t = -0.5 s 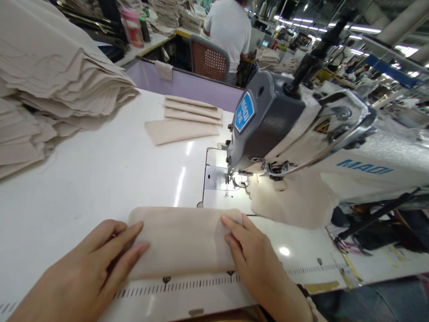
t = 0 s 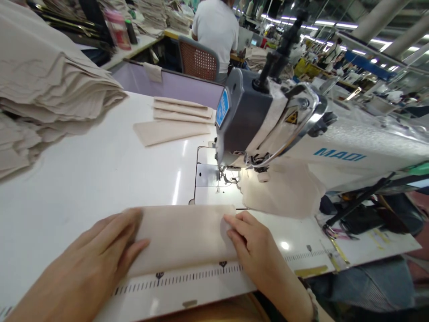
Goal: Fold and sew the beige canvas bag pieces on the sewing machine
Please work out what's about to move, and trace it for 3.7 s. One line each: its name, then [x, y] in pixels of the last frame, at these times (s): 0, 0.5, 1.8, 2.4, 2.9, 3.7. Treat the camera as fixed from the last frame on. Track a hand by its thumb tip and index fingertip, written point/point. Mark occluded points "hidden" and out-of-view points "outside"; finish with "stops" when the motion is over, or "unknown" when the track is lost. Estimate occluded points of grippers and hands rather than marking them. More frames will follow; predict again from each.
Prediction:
folded beige canvas piece: [182, 237] [183, 236] [167, 238] [207, 176] [205, 167] [206, 162]
right hand: [235, 228]/[222, 221] [230, 228]/[222, 216] [186, 252]/[185, 220] [229, 205]/[223, 205] [230, 196]/[224, 196] [229, 196]/[224, 195]

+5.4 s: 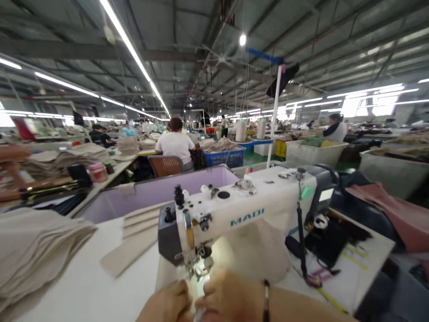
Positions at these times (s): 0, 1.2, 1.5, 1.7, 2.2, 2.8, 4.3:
folded beige canvas piece: [173, 279] [175, 275] [174, 276] [174, 277] [174, 276] [173, 277] [171, 271]
left hand: [191, 311]/[187, 321] [196, 305]/[190, 321] [195, 306]/[191, 320] [194, 305]/[192, 319] [194, 304]/[190, 318] [193, 306]/[195, 313] [191, 308]/[193, 313]
right hand: [201, 320]/[203, 305] outside/[206, 318] outside/[202, 315] outside/[202, 319] outside/[203, 318] outside/[197, 318] outside/[198, 304]

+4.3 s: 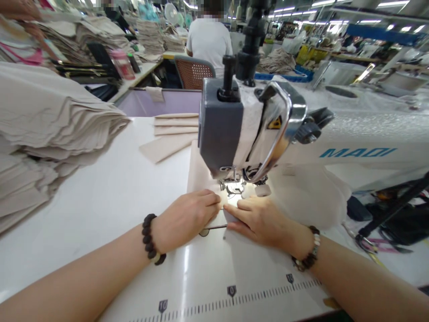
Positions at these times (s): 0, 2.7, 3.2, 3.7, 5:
folded beige canvas piece: [201, 177] [173, 186] [173, 181] hidden [201, 177]
right hand: [227, 225]/[226, 211] [230, 211]/[227, 204] stops

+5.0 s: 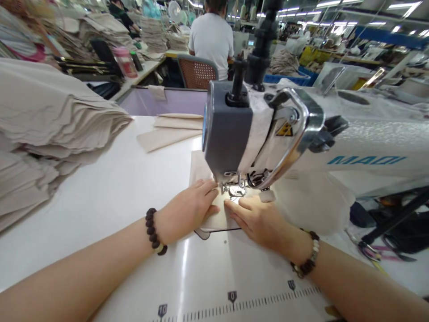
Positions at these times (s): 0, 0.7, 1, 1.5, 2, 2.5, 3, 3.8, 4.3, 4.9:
folded beige canvas piece: [203, 179] [203, 178] [203, 186] [201, 171] [200, 163] [196, 162] [185, 166] [171, 215] [173, 198] [173, 186]
left hand: [219, 207]/[218, 200] [219, 203]/[219, 196] [218, 219]/[219, 223] unknown
right hand: [233, 212]/[228, 208] [233, 208]/[228, 207] [231, 223]/[229, 219] [229, 213]/[225, 201] [230, 214]/[227, 206] [259, 175]/[260, 198] [259, 174]/[258, 197] [233, 239]/[233, 230] [230, 217]/[229, 210] [231, 214]/[229, 205]

